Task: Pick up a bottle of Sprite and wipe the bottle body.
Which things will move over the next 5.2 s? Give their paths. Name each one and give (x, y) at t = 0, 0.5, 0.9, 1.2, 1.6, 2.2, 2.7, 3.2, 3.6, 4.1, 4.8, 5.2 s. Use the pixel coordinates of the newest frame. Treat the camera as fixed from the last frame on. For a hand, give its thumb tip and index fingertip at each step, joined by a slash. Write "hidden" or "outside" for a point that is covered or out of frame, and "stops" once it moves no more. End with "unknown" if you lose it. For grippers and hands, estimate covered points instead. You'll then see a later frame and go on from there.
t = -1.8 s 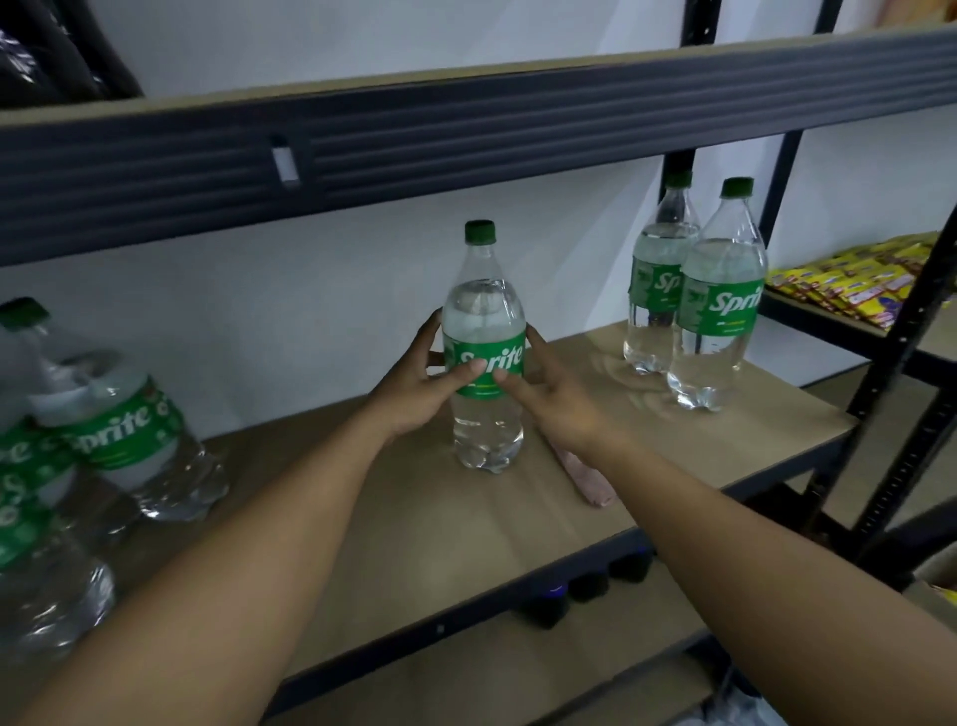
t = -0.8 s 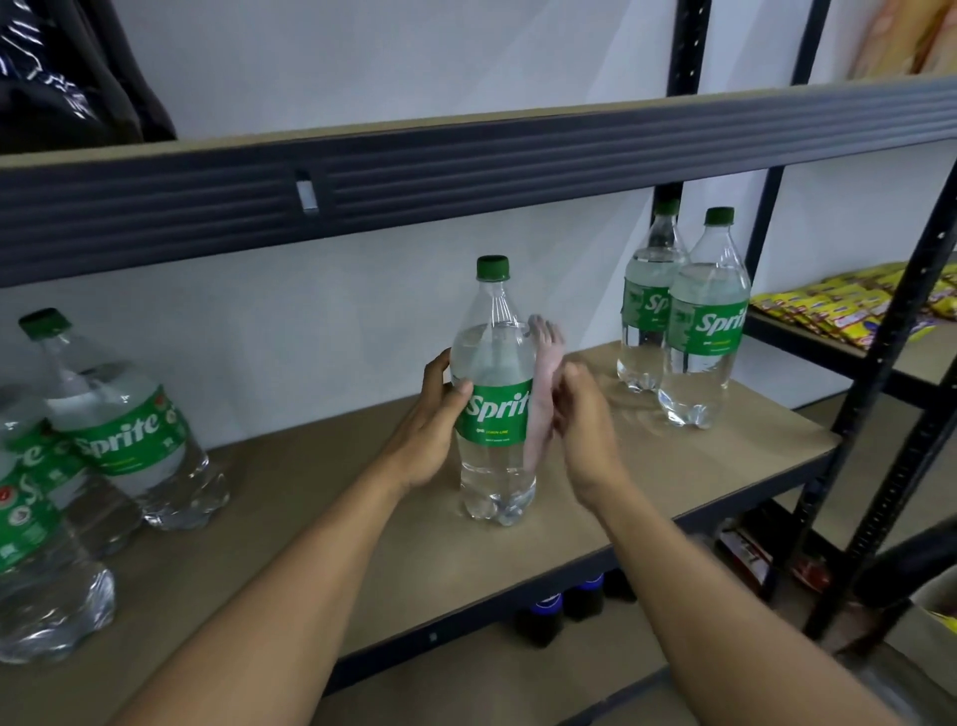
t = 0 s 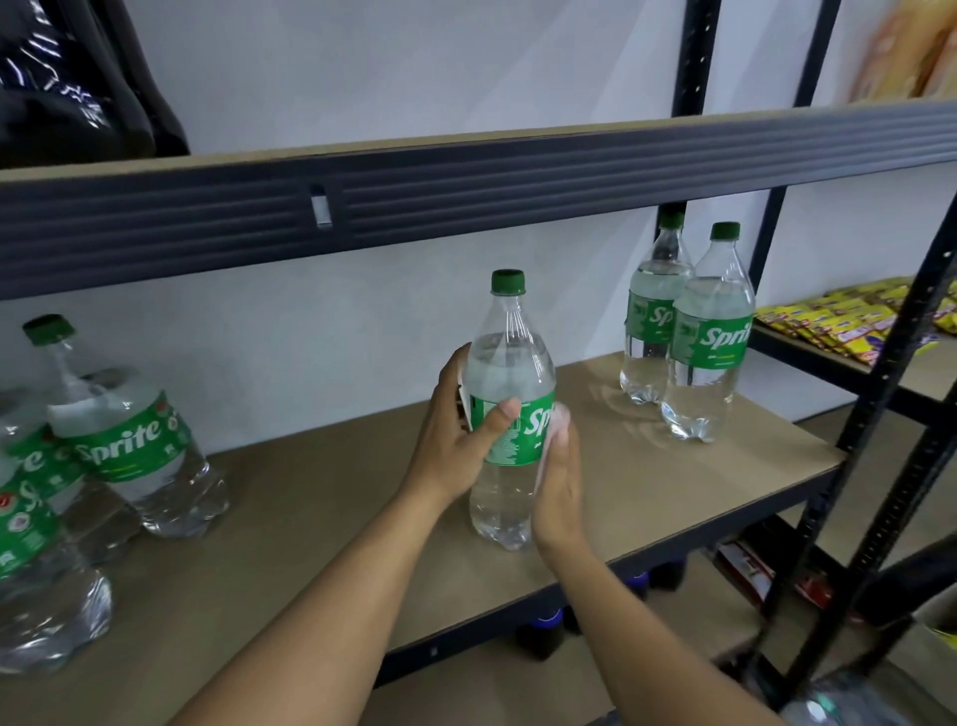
pink cloth: (553, 457) (544, 359) (554, 354) (559, 390) (557, 347) (559, 359) (564, 454) (566, 424) (549, 315) (570, 415) (565, 447) (555, 344)
left hand: (516, 396)/(478, 341) (512, 392)/(477, 339) (532, 396)/(480, 348) (502, 390)/(473, 351) (517, 382)/(481, 345) (507, 375)/(485, 343) (527, 380)/(492, 344) (509, 374)/(485, 341) (508, 376)/(484, 342) (527, 380)/(492, 339) (511, 374)/(493, 352) (512, 374)/(491, 345)
right hand: (561, 414)/(539, 387) (550, 340)/(554, 309) (565, 332)/(546, 315) (572, 359)/(549, 335) (577, 329)/(557, 311) (561, 346)/(553, 326) (573, 424)/(553, 403) (568, 398)/(565, 369) (544, 304)/(553, 277) (573, 393)/(556, 373) (577, 407)/(547, 394) (563, 326)/(554, 304)

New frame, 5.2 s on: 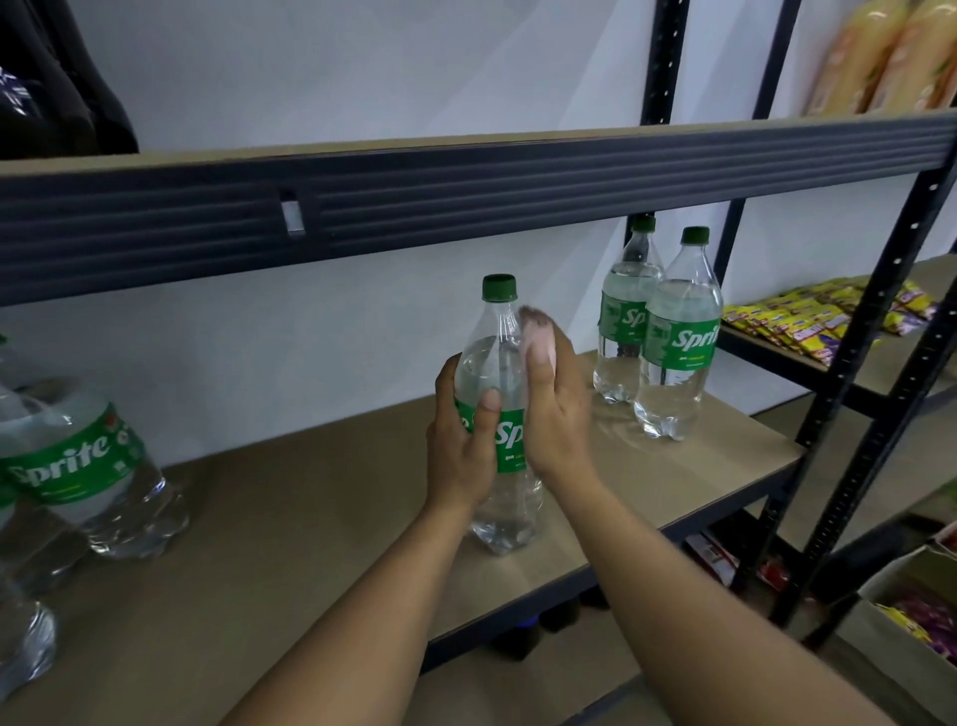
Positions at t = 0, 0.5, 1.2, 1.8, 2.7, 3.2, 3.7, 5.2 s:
clear Sprite bottle with green label: (501, 424) (503, 423) (504, 423) (504, 421) (574, 417) (616, 412) (617, 414) (520, 411)
pink cloth: (537, 353) (544, 342) (541, 328) (548, 372) (639, 313) (683, 289) (683, 289) (561, 400)
left hand: (492, 383)/(468, 351) (486, 385)/(473, 348) (511, 385)/(478, 346) (511, 386)/(482, 347) (589, 378)/(570, 343) (645, 407)/(594, 349) (646, 408)/(597, 351) (511, 368)/(494, 341)
right hand: (543, 332)/(531, 309) (566, 329)/(541, 307) (563, 314)/(533, 297) (545, 364)/(538, 342) (631, 296)/(643, 276) (672, 275)/(667, 269) (674, 277)/(666, 272) (559, 386)/(573, 358)

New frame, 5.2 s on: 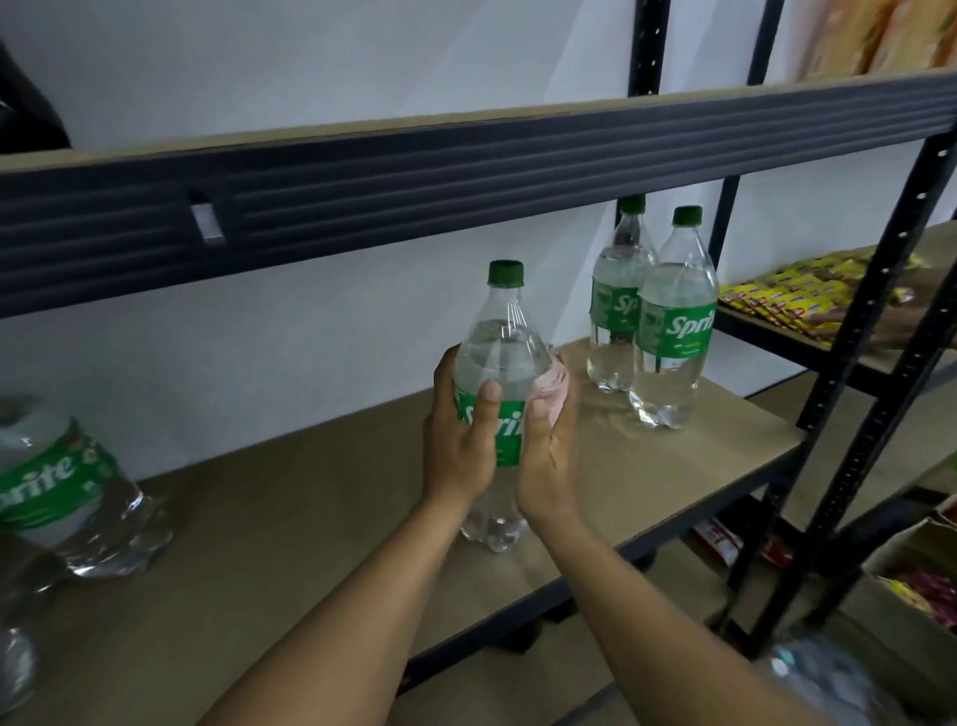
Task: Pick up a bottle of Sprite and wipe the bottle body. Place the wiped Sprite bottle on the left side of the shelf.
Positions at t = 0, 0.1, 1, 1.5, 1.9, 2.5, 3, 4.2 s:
clear Sprite bottle with green label: (502, 416) (483, 424) (480, 451) (381, 473) (125, 565) outside outside (62, 572)
pink cloth: (549, 398) (534, 419) (589, 470) stops
left hand: (489, 372)/(473, 341) (468, 381)/(454, 347) (473, 404)/(442, 360) (416, 475)/(383, 433) (253, 529)/(234, 484) (43, 634)/(14, 595) (26, 650)/outside (329, 440)/(326, 460)
right hand: (544, 387)/(559, 354) (529, 410)/(547, 370) (539, 444)/(528, 427) (447, 479)/(460, 441) (300, 523)/(326, 467) (104, 613)/(140, 538) (124, 636)/(133, 558) (405, 426)/(390, 412)

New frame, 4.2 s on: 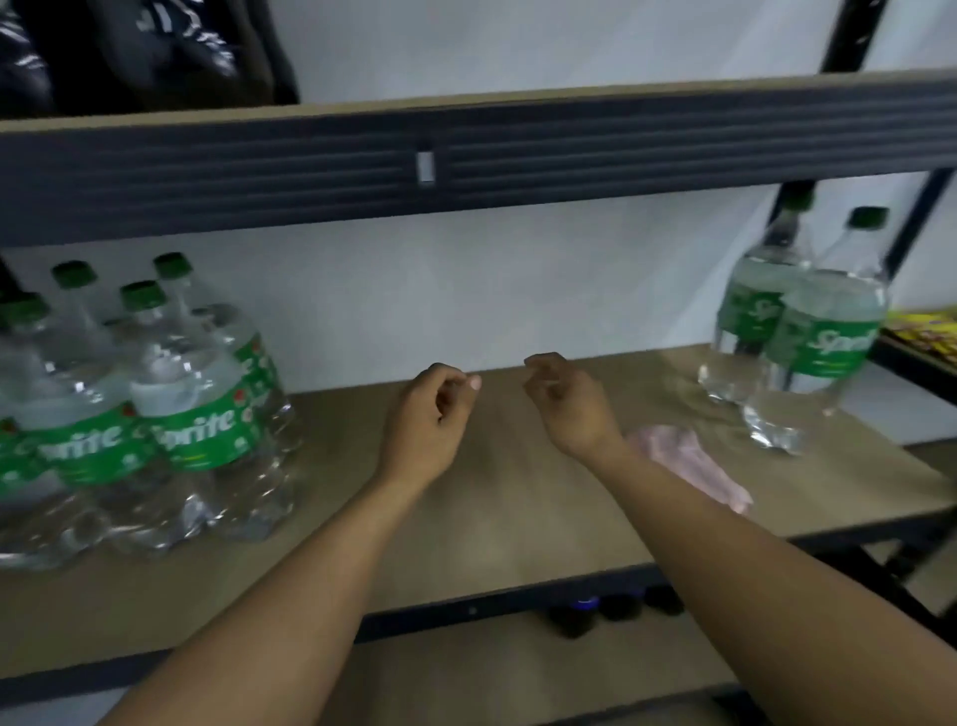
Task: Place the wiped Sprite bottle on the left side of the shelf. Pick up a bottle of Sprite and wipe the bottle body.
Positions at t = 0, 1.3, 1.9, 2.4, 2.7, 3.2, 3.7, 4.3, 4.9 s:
clear Sprite bottle with green label: (819, 340) (879, 366) (688, 355) (644, 387) (642, 384) (652, 387) (650, 385) (651, 383) (645, 375)
pink cloth: (692, 467) (692, 467) (692, 467) (692, 467) (694, 459) (703, 379) (681, 376) (685, 353) (681, 302)
left hand: (467, 379)/(459, 397) (859, 413)/(824, 306) (676, 368)/(667, 273) (633, 398)/(623, 313) (640, 375)/(621, 313) (642, 357)/(619, 324) (631, 343)/(603, 321) (642, 350)/(611, 317) (638, 345)/(606, 312)
right hand: (529, 385)/(518, 370) (853, 410)/(895, 318) (685, 382)/(717, 299) (713, 357)/(690, 348) (656, 471)/(678, 457) (716, 382)/(708, 375) (697, 332)/(662, 329) (709, 335)/(664, 325) (696, 292)/(680, 270)

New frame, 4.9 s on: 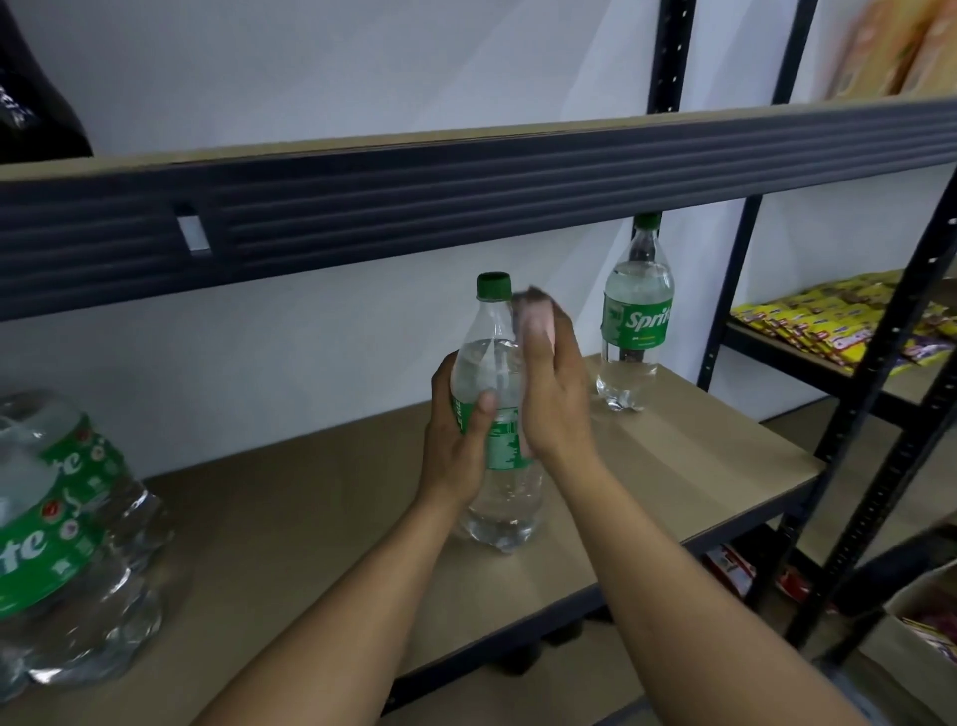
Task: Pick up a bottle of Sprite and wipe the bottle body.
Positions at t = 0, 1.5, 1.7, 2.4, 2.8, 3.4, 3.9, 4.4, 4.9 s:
pink cloth: (534, 332) (538, 461) (541, 443) (532, 483) (533, 486) (534, 373) (538, 464) (539, 415) (540, 456)
left hand: (497, 384)/(469, 348) (495, 378)/(469, 349) (492, 378)/(467, 347) (470, 381)/(458, 353) (496, 384)/(470, 348) (476, 378)/(467, 355) (474, 381)/(462, 355) (468, 377)/(456, 351) (491, 387)/(465, 354)
right hand: (542, 324)/(530, 300) (541, 418)/(529, 391) (544, 408)/(524, 387) (545, 447)/(527, 419) (544, 451)/(526, 428) (527, 373)/(537, 337) (546, 428)/(521, 410) (532, 395)/(531, 363) (540, 442)/(530, 414)

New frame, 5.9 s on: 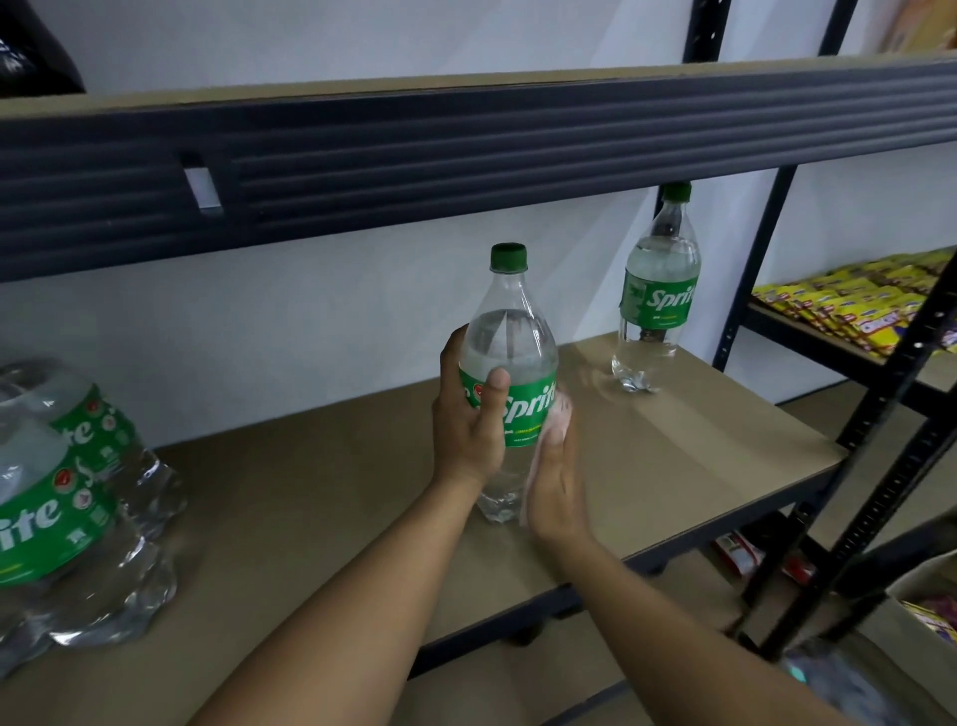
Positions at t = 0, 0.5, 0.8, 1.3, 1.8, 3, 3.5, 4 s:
pink cloth: (549, 442) (542, 341) (553, 432) (546, 438) (524, 290) (546, 434) (543, 441) (526, 294)
right hand: (554, 408)/(540, 369) (542, 337)/(553, 295) (552, 418)/(552, 385) (555, 422)/(541, 392) (536, 284)/(534, 245) (551, 422)/(549, 387) (549, 422)/(535, 394) (527, 296)/(543, 251)

